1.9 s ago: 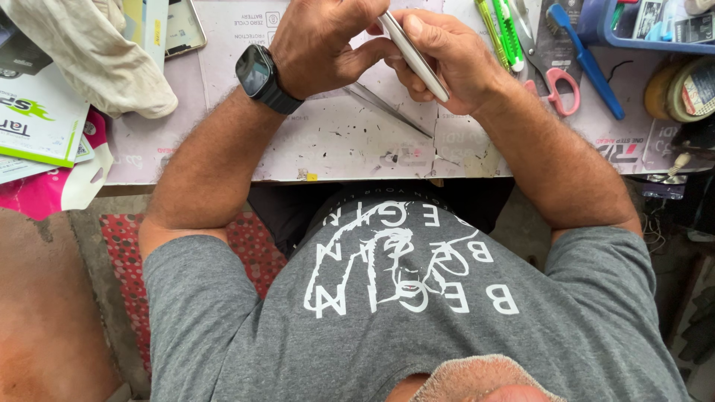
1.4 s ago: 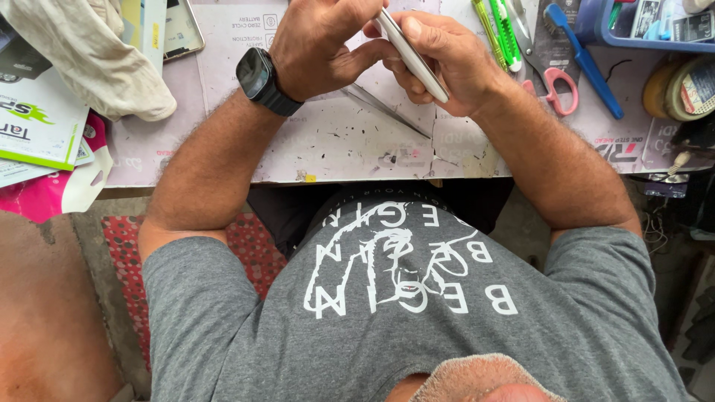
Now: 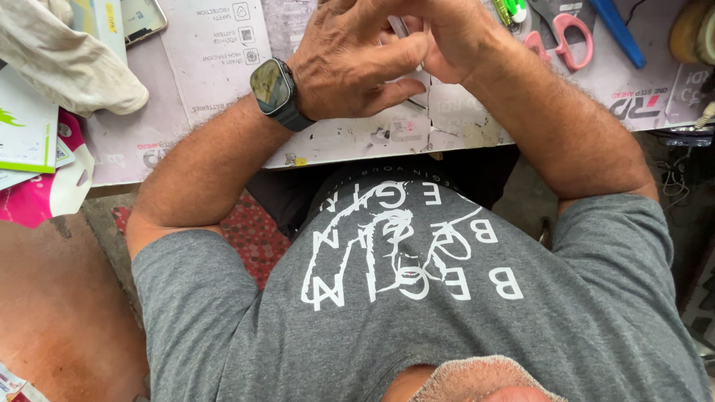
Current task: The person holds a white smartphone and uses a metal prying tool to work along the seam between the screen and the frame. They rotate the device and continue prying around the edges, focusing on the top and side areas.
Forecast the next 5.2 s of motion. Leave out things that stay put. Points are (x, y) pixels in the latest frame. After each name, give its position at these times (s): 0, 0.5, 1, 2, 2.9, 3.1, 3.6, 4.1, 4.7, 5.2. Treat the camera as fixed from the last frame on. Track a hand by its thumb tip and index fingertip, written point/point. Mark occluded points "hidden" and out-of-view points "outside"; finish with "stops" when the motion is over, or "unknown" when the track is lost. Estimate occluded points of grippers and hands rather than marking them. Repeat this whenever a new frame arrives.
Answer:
white smartphone: (398, 25) (402, 42) (396, 21) outside (386, 19) (384, 20) (382, 21) (413, 15) (395, 16) (400, 26)
white phone back cover: hidden hidden (400, 27) (395, 2) (388, 22) (386, 23) (378, 21) hidden hidden hidden
left hand: (404, 85)/(407, 61) (388, 62)/(396, 67) (359, 7)/outside (395, 49)/outside (391, 50)/(389, 4) (389, 53)/(389, 1) (383, 51)/(391, 6) (387, 65)/(387, 37) (383, 41)/(392, 49) (386, 45)/(395, 38)
right hand: outside/(399, 20) (395, 3)/(387, 31) outside/(374, 4) outside/(377, 14) outside/(356, 5) outside outside outside (378, 17)/(383, 30) outside/(372, 23)

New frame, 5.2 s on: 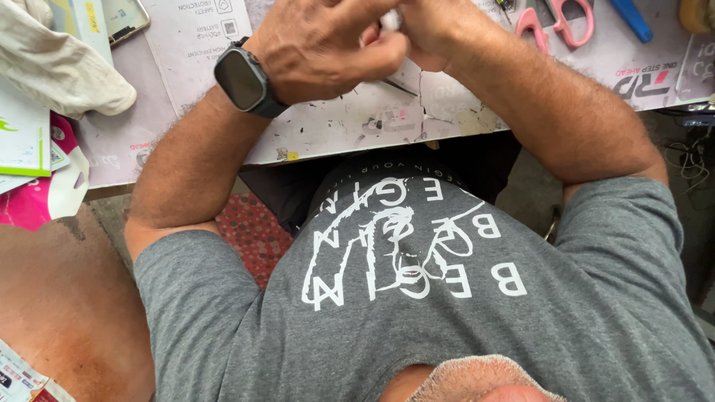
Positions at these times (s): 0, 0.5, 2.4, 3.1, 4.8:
white smartphone: (390, 16) outside outside outside hidden
white phone back cover: hidden outside outside outside (201, 45)
left hand: (375, 35)/(384, 27) outside outside (373, 2)/outside unknown
right hand: outside/(364, 16) outside (373, 52)/outside (371, 51)/outside unknown

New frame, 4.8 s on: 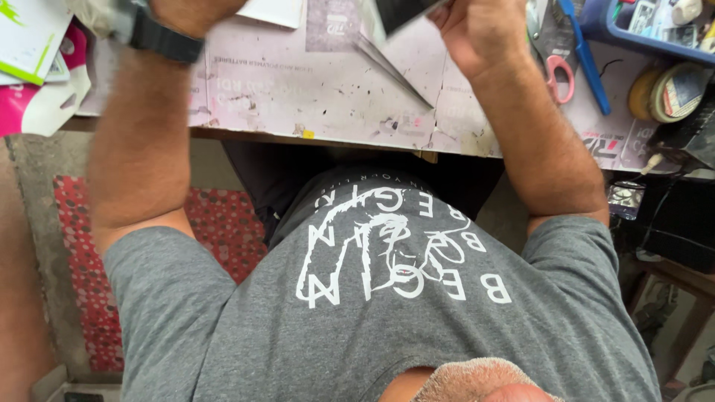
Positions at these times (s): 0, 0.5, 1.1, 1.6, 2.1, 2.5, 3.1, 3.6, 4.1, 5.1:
white smartphone: hidden hidden outside (371, 4) (377, 16) (380, 6) stops
metal tweezers (prying tool): (393, 69) (393, 69) (393, 69) (424, 100) outside outside outside (486, 5) (488, 11) outside

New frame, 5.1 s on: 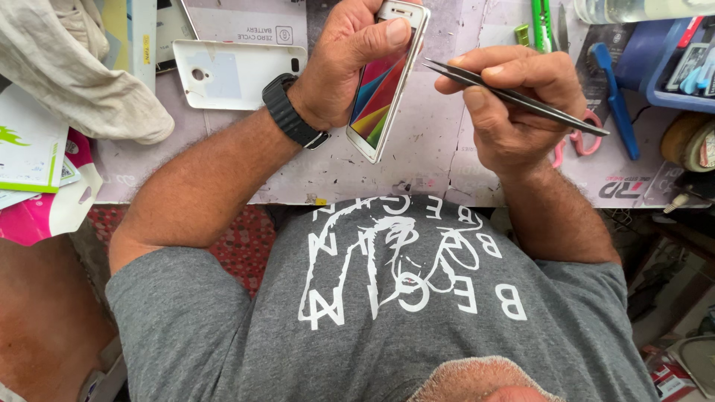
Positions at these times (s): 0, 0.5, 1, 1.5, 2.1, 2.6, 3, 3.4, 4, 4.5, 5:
metal tweezers (prying tool): (515, 97) (515, 90) (515, 89) (511, 90) (501, 83) (491, 82) (492, 83) (506, 86) (492, 69) (476, 57) (472, 58)
left hand: (395, 29)/(413, 37) (402, 34)/(414, 27) (405, 36)/(414, 28) (403, 34)/(413, 27) (379, 6)/(410, 21) (375, 8)/(406, 18) (375, 8)/(406, 18) (380, 12)/(402, 25) (397, 21)/(408, 33) (396, 24)/(424, 30) (395, 15)/(421, 37)
right hand: (475, 82)/(497, 67) (475, 72)/(494, 62) (473, 71)/(491, 62) (471, 73)/(489, 63) (476, 67)/(490, 60) (467, 68)/(484, 58) (467, 67)/(483, 60) (480, 73)/(501, 60) (461, 63)/(453, 49) (431, 54)/(429, 21) (429, 61)/(422, 20)

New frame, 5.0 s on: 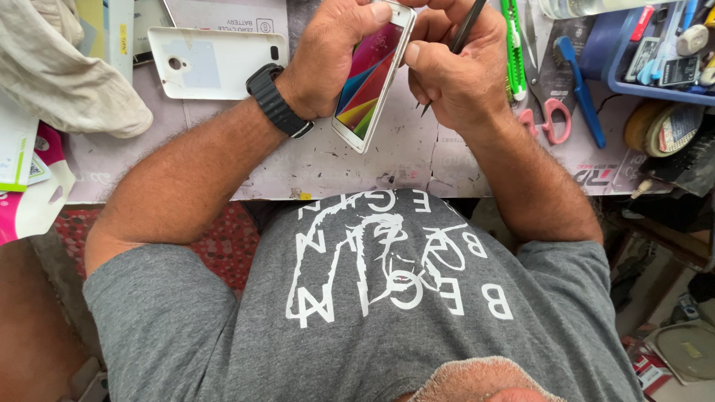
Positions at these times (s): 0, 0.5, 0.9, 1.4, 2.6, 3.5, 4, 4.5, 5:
white smartphone: (373, 76) (372, 78) (375, 82) (382, 82) (374, 89) (375, 87) (375, 87) (382, 80) (386, 82)
metal tweezers (prying tool): (456, 49) (451, 49) (450, 53) (454, 38) (439, 40) (442, 41) (440, 40) (441, 46) (447, 50)
left hand: (381, 7)/(406, 31) (373, 6)/(397, 29) (385, 14)/(426, 6) (378, 8)/(401, 34) (376, 14)/(393, 39) (377, 13)/(392, 42) (379, 14)/(392, 42) (380, 15)/(399, 31) (381, 30)/(396, 35)
right hand: (414, 53)/(407, 12) (410, 51)/(405, 3) (414, 60)/(405, 22) (424, 55)/(420, 23) (413, 59)/(414, 24) (417, 54)/(415, 18) (415, 55)/(414, 22) (415, 67)/(413, 1) (418, 66)/(416, 4)

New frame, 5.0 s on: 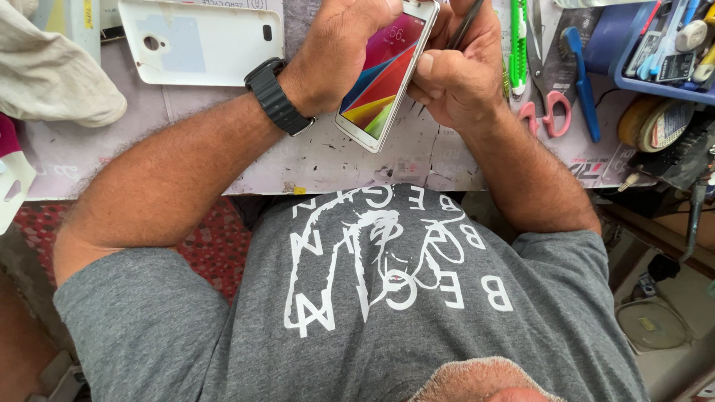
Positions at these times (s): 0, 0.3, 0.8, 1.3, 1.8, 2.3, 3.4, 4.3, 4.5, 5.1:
white smartphone: (388, 74) (387, 73) (386, 75) (383, 76) (381, 73) (378, 74) (407, 19) (392, 41) (389, 46) (396, 45)
metal tweezers (prying tool): (456, 42) (453, 40) (452, 42) (448, 43) (446, 35) (442, 35) (474, 56) (447, 38) stops
left hand: (383, 16)/(398, 22) (380, 13)/(399, 21) (385, 5)/(401, 18) (385, 6)/(405, 27) outside/(400, 26) outside/(403, 20) outside outside outside/(419, 8) outside
right hand: (424, 59)/outside (422, 60)/outside (421, 62)/outside (417, 63)/(419, 9) (412, 61)/(419, 6) (410, 61)/outside (434, 53)/(441, 36) (393, 54)/(407, 29) (444, 22)/(410, 42) (386, 69)/(398, 28)

